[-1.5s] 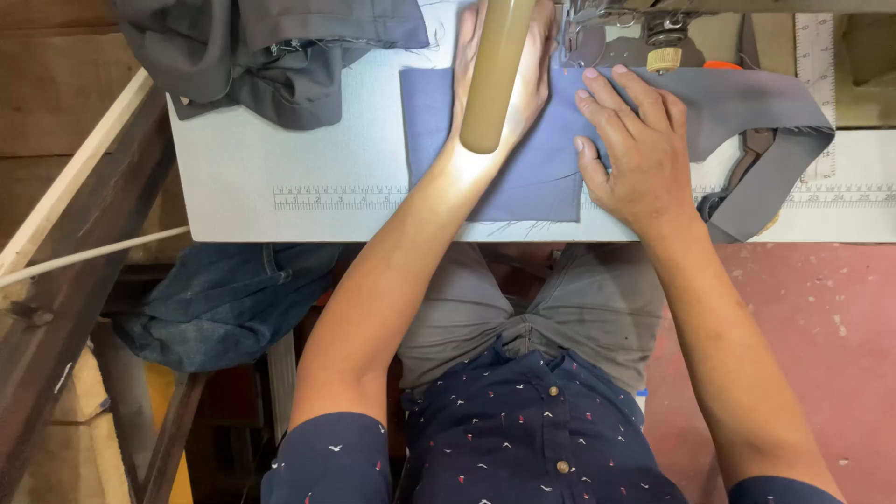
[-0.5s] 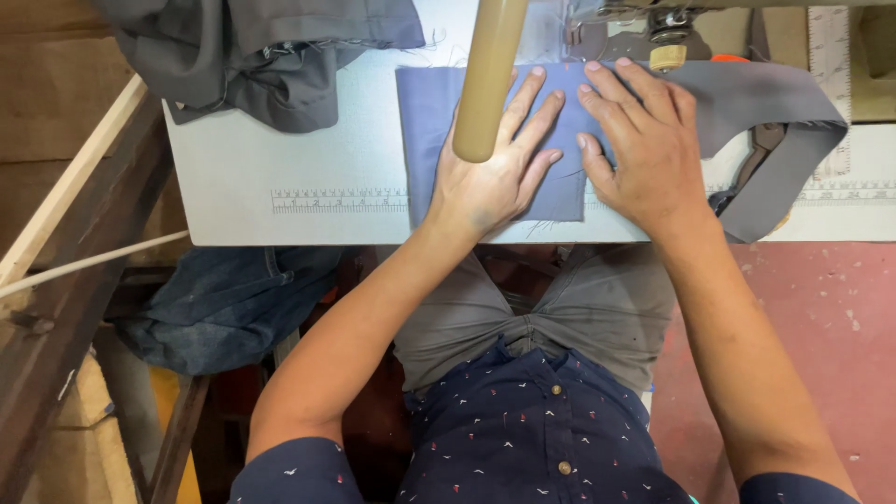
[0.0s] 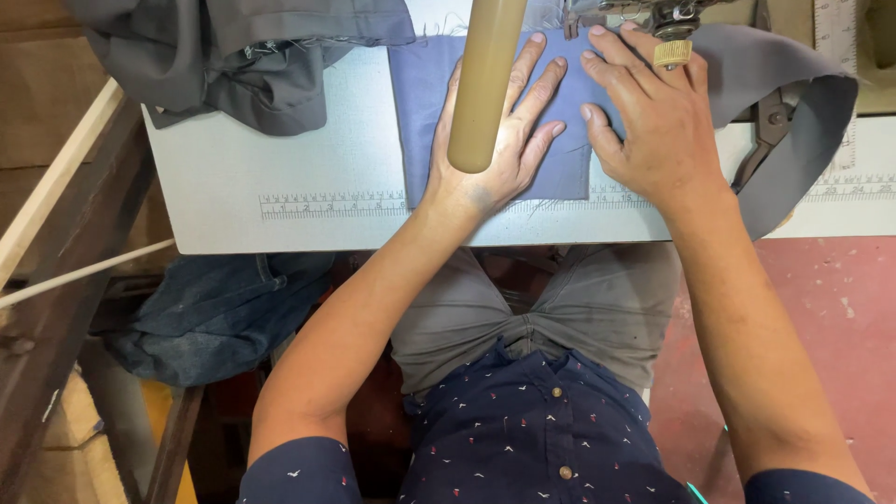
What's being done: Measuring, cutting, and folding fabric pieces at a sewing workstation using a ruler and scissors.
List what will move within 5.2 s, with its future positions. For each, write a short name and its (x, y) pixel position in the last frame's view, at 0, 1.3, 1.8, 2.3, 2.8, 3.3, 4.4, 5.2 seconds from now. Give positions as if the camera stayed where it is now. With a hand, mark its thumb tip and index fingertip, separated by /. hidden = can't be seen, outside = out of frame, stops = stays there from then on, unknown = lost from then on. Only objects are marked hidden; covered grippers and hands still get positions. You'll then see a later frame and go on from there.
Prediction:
blue-gray fabric piece with long strip: (574, 109) (577, 103) (585, 104) (566, 82) (583, 121) (598, 109) stops
left hand: (562, 122)/(558, 60) (560, 117)/(558, 58) (567, 127)/(575, 74) (541, 119)/(560, 76) (571, 133)/(587, 92) (575, 136)/(593, 94) stops
right hand: (592, 106)/(587, 65) (609, 110)/(613, 59) unknown

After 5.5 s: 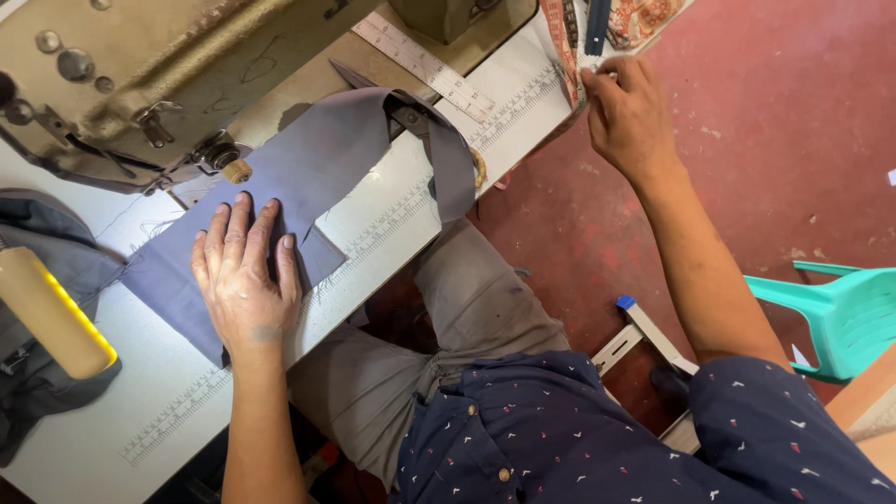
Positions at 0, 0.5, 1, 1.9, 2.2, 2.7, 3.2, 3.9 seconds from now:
right hand: (594, 89)/(586, 73) (603, 83)/(610, 89) (613, 151)/(614, 153) (635, 91)/(635, 98) (633, 94)/(633, 99) (634, 88)/(628, 81) (638, 88)/(631, 82) (634, 77)/(629, 73)

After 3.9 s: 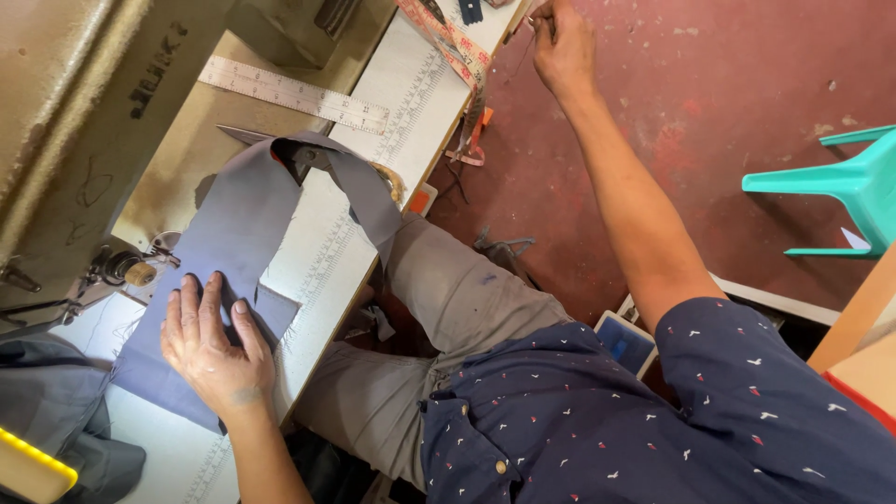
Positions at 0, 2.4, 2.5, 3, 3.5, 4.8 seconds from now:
blue-gray fabric piece with long strip: (227, 270) (210, 289) (211, 291) (200, 303) (202, 309) (190, 293)
left hand: (237, 304)/(214, 277) (220, 311)/(196, 290) (221, 311)/(197, 291) (211, 331)/(201, 316) (213, 343)/(201, 325) (170, 310)/(159, 292)
right hand: (544, 25)/(538, 23) (247, 231)/(223, 214) (251, 280)/(213, 272) (263, 319)/(231, 314) (261, 322)/(228, 316) (222, 288)/(189, 277)

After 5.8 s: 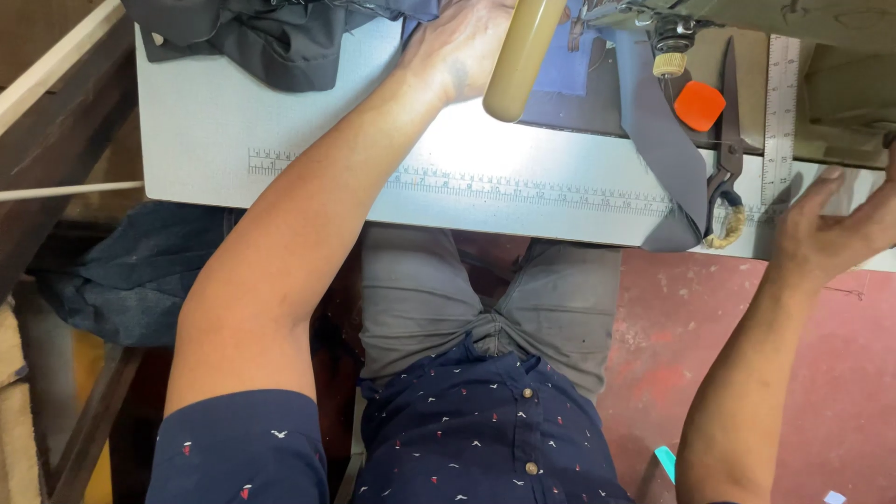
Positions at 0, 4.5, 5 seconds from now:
blue-gray fabric piece with long strip: (567, 59) (534, 133) (501, 156)
large tailor's scissors: (729, 154) (729, 154) (729, 124)
left hand: (528, 52)/(555, 27) (552, 132)/(530, 88) (491, 103)/(485, 72)

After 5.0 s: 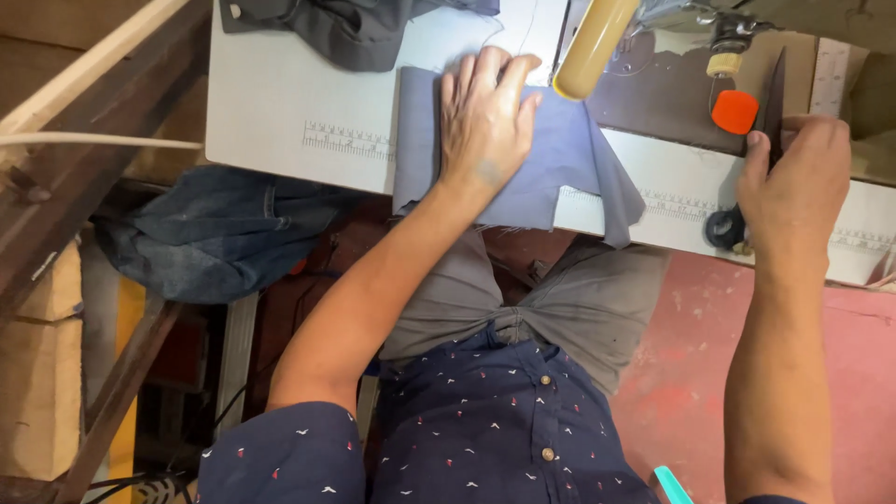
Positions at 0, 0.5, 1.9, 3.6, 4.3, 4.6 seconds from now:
blue-gray fabric piece with long strip: (543, 151) (520, 163) (510, 166) (487, 126) (537, 171) (547, 145)
large tailor's scissors: (767, 140) (642, 187) (670, 117) (706, 152) stops
left hand: (538, 100)/(537, 70) (532, 81)/(536, 76) (526, 70)/(534, 70) unknown
right hand: (763, 141)/(790, 134) (612, 185)/(650, 184) (641, 104)/(640, 104) (524, 272)/(538, 281) (697, 225)/(700, 204) (747, 212)/(741, 189)

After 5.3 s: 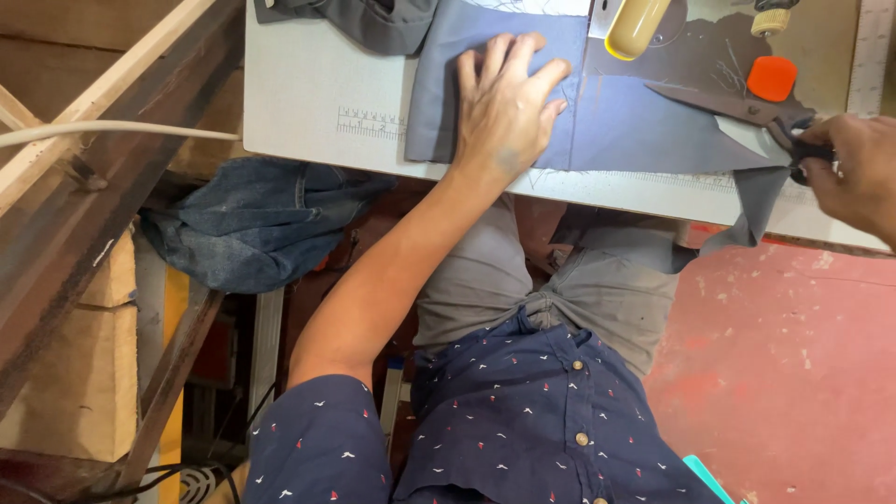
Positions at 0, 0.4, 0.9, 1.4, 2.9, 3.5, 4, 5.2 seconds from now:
blue-gray fabric piece with long strip: (581, 112) (579, 114) (573, 115) (574, 112) (559, 128) (557, 131) (557, 134) (557, 139)
large tailor's scissors: (763, 115) (788, 123) (639, 178) (638, 205) (574, 205) (575, 198) (574, 191) (577, 151)
left hand: (558, 106)/(558, 83) (555, 86)/(553, 89) (543, 74)/(553, 75) (542, 100)/(557, 82) (543, 113)/(550, 92) (545, 119)/(550, 95) (542, 127)/(549, 97) (541, 141)/(548, 114)
right hand: (809, 163)/(807, 137) (838, 200)/(847, 155) (655, 242)/(668, 214) (649, 275)/(650, 265) (580, 280)/(579, 271) (578, 269)/(580, 263) (580, 250)/(584, 248) (583, 207)/(586, 209)

